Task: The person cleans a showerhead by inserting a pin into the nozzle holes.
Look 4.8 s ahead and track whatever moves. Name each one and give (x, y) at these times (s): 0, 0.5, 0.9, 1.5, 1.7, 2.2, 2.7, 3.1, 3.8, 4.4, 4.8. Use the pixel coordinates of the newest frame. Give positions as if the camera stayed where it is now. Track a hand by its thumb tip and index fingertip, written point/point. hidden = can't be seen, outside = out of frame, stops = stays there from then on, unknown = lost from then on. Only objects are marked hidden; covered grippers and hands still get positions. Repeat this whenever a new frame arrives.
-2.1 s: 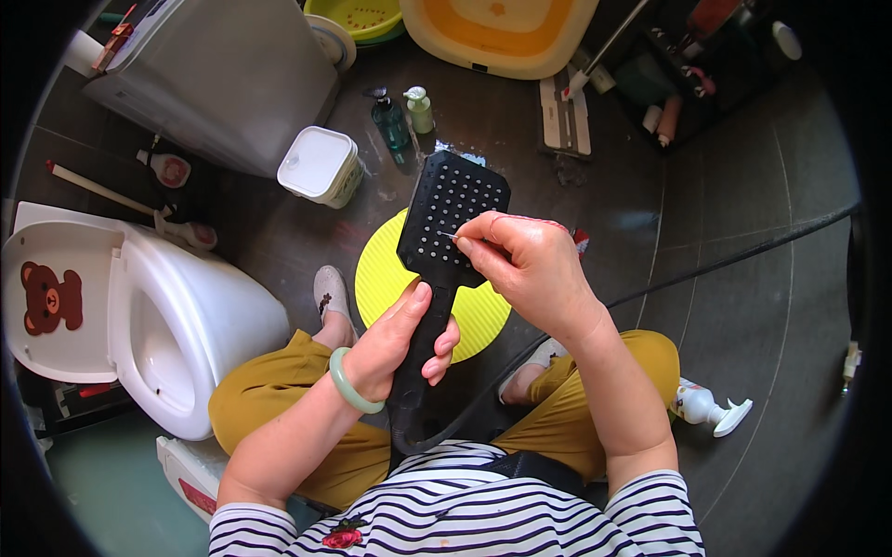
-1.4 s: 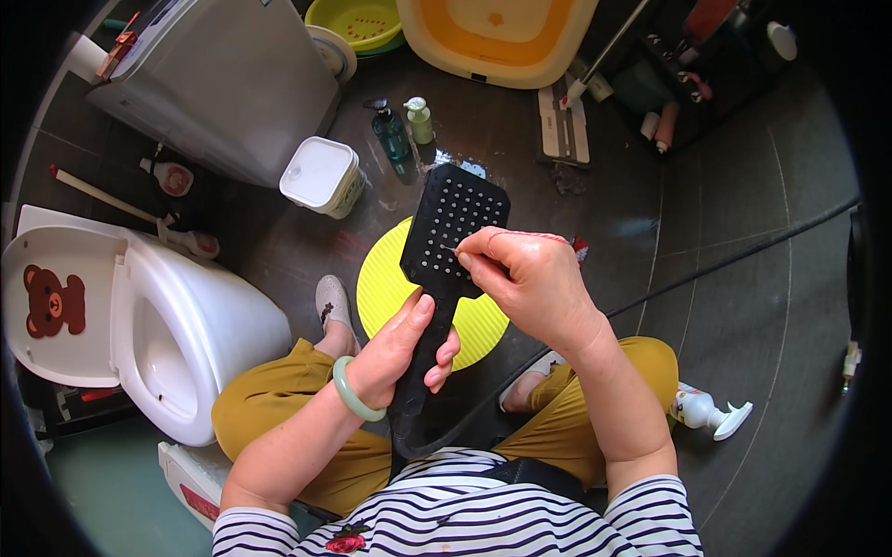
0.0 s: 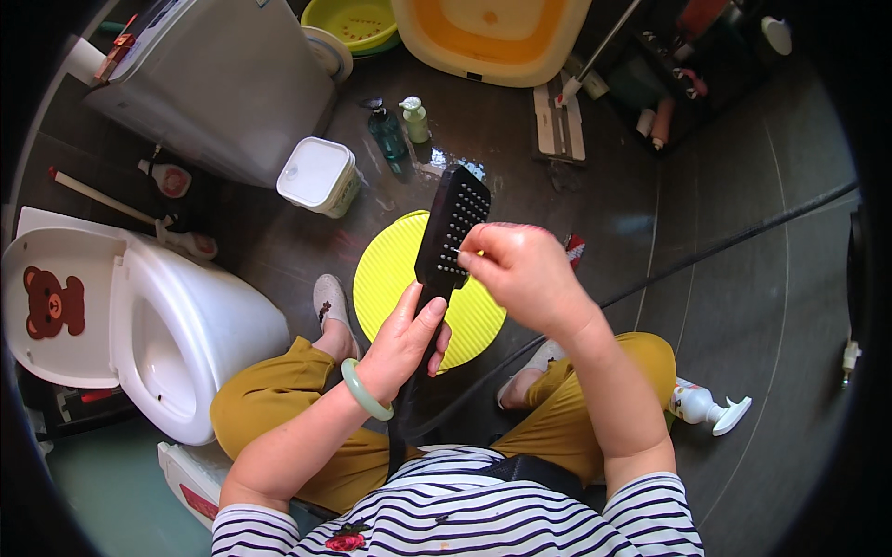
black handheld showerhead: (445, 260) (444, 258) (476, 257) (463, 242) (476, 268) (431, 254) (436, 252) (446, 258) (446, 257) (447, 262) (452, 261)
thin metal pin with red thread: (456, 251) (453, 248) (490, 242) (470, 241) (482, 245) (450, 241) (428, 257) (446, 267) (451, 257) (467, 230) (448, 250)
left hand: (430, 274)/(433, 279) (428, 271)/(434, 271) (449, 276)/(449, 266) (446, 266)/(435, 249) (455, 285)/(439, 265) (405, 254)/(429, 265) (411, 260)/(433, 270) (431, 272)/(433, 268) (433, 268)/(434, 264) (427, 265)/(443, 276) (422, 269)/(447, 277)
right hand: (455, 234)/(462, 234) (449, 229)/(457, 235) (478, 225)/(482, 232) (461, 227)/(472, 232) (475, 226)/(485, 230) (449, 227)/(456, 231) (433, 241)/(438, 239) (445, 251)/(451, 249) (442, 236)/(449, 232) (468, 218)/(472, 220) (450, 231)/(455, 229)

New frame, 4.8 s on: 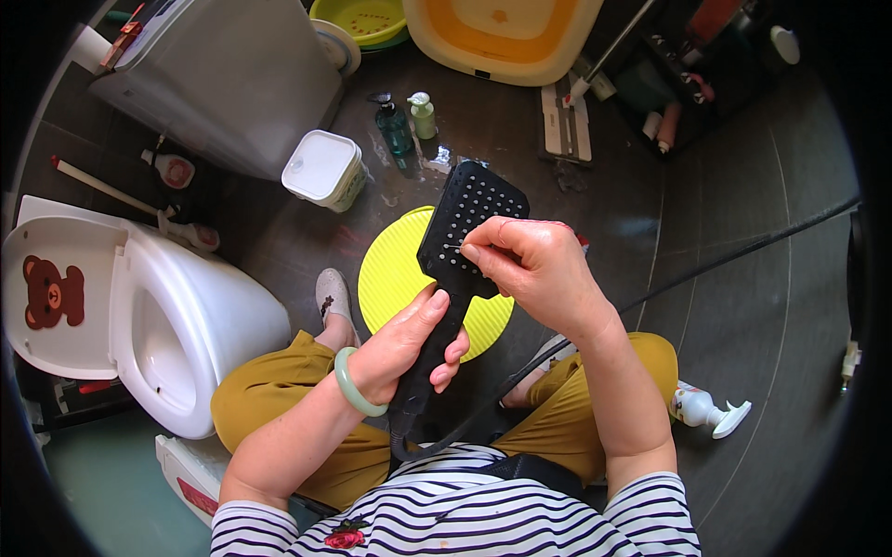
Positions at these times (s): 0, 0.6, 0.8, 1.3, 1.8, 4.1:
thin metal pin with red thread: (457, 248) (466, 257) (464, 265) hidden hidden hidden
left hand: (430, 266)/(454, 275) (442, 273)/(453, 275) (445, 284)/(441, 266) (442, 267)/(436, 256) (444, 273)/(444, 271) (437, 265)/(452, 273)
right hand: (460, 229)/(464, 226) (469, 239)/(474, 235) (473, 249)/(483, 255) (454, 231)/(470, 234) (456, 230)/(470, 233) unknown

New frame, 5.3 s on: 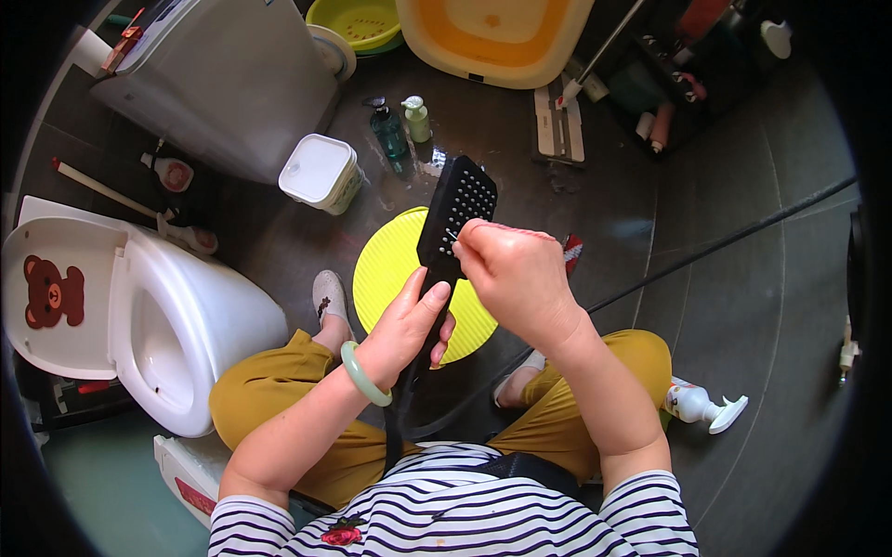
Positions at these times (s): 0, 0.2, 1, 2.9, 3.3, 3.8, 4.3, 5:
black handheld showerhead: (443, 251) (449, 267) (445, 255) (454, 259) (455, 260) (455, 261) (448, 266) (455, 272)
thin metal pin with red thread: (452, 238) (469, 248) (456, 241) (460, 236) (462, 237) (464, 238) (462, 247) (478, 244)
left hand: (435, 260)/(437, 257) (437, 274)/(431, 255) (438, 268)/(433, 247) (427, 267)/(446, 273) (429, 268)/(445, 274) (432, 271)/(445, 275) (434, 283)/(430, 261) (437, 286)/(435, 262)

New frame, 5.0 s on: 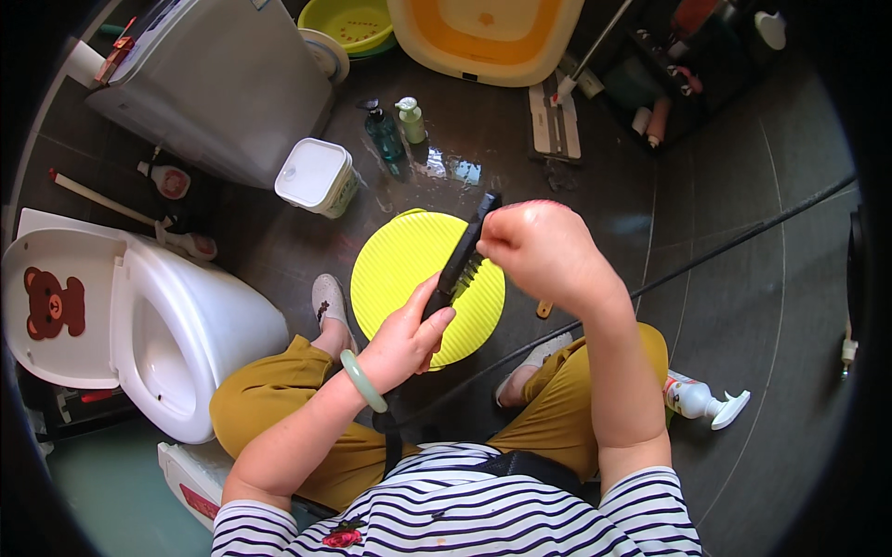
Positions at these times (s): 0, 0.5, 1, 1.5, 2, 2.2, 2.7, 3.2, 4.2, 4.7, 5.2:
black handheld showerhead: (454, 273) (439, 257) (446, 260) (453, 264) (456, 266) (456, 267) (452, 266) (446, 260) stops
thin metal pin with red thread: (477, 245) (483, 209) (459, 219) (464, 228) (466, 230) (469, 233) (475, 236) (467, 231) (466, 221) (466, 212) (467, 243)
left hand: (437, 287)/(435, 264) (421, 263)/(430, 272) (418, 268)/(436, 278) (424, 270)/(441, 284) unknown
right hand: (474, 222)/(482, 225) (480, 201)/(481, 207) (463, 207)/(468, 203) (468, 212)/(473, 210) (470, 212)/(479, 218) (472, 215)/(484, 222) (471, 218)/(477, 220) (464, 220)/(469, 226) (467, 204)/(476, 210) (476, 204)/(470, 196) (464, 224)/(460, 216)

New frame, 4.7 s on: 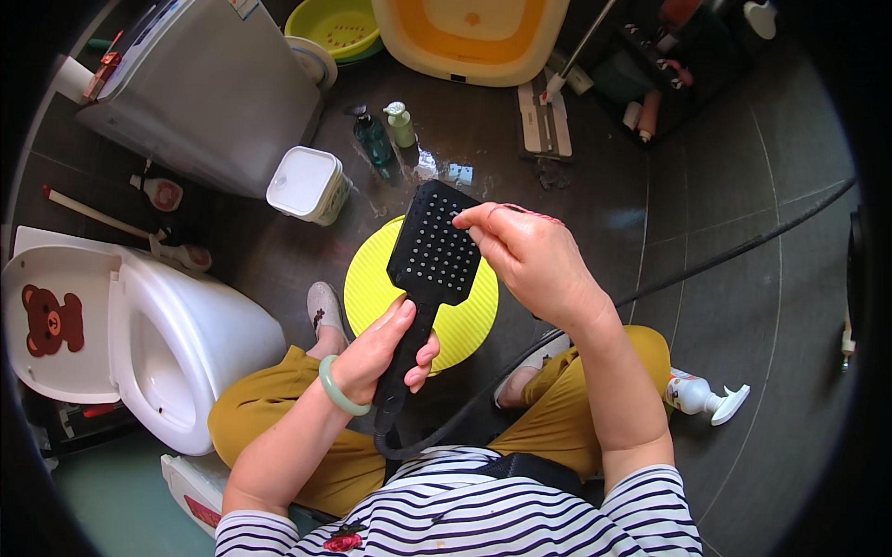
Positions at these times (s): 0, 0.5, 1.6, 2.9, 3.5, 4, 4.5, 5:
black handheld showerhead: (431, 270) (430, 268) (430, 264) hidden (435, 271) (445, 287) (447, 290) (441, 284)
thin metal pin with red thread: (454, 216) (457, 246) (440, 223) (441, 225) (447, 228) (470, 245) (484, 247) (477, 239)
right hand: (464, 207)/(458, 199) (453, 228)/(449, 220) (451, 220)/(443, 214) (454, 217)/(443, 210) (459, 225)/(453, 216) (475, 228)/(474, 223) (486, 227)/(486, 226) (473, 215)/(476, 217)

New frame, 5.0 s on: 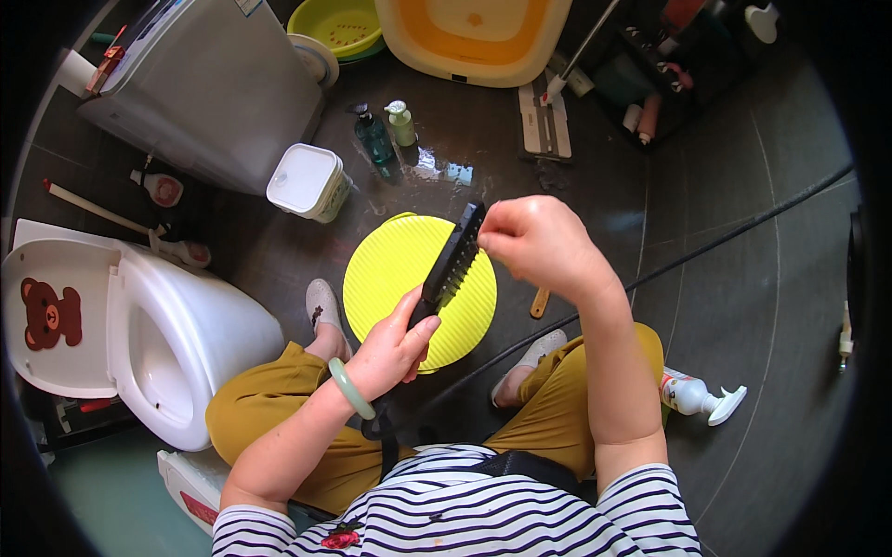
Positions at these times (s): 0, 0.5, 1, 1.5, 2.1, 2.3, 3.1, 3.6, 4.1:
thin metal pin with red thread: (477, 238) (477, 242) (474, 241) (454, 210) (451, 218) (451, 220) (452, 223) (464, 231) (467, 227)
left hand: (423, 299)/(422, 272) (424, 300)/(422, 274) (421, 296)/(421, 278) (401, 276)/(425, 290) (398, 283)/(427, 304) (400, 285)/(425, 302) (401, 285)/(425, 303) (411, 289)/(424, 302) (419, 291)/(426, 282)
right hand: (473, 214)/(476, 216) (479, 220)/(479, 225) (475, 218)/(474, 225) (464, 201)/(459, 199) (462, 205)/(454, 205) (460, 207)/(455, 208) (462, 210)/(458, 208) (468, 212)/(464, 201) (471, 213)/(474, 210)

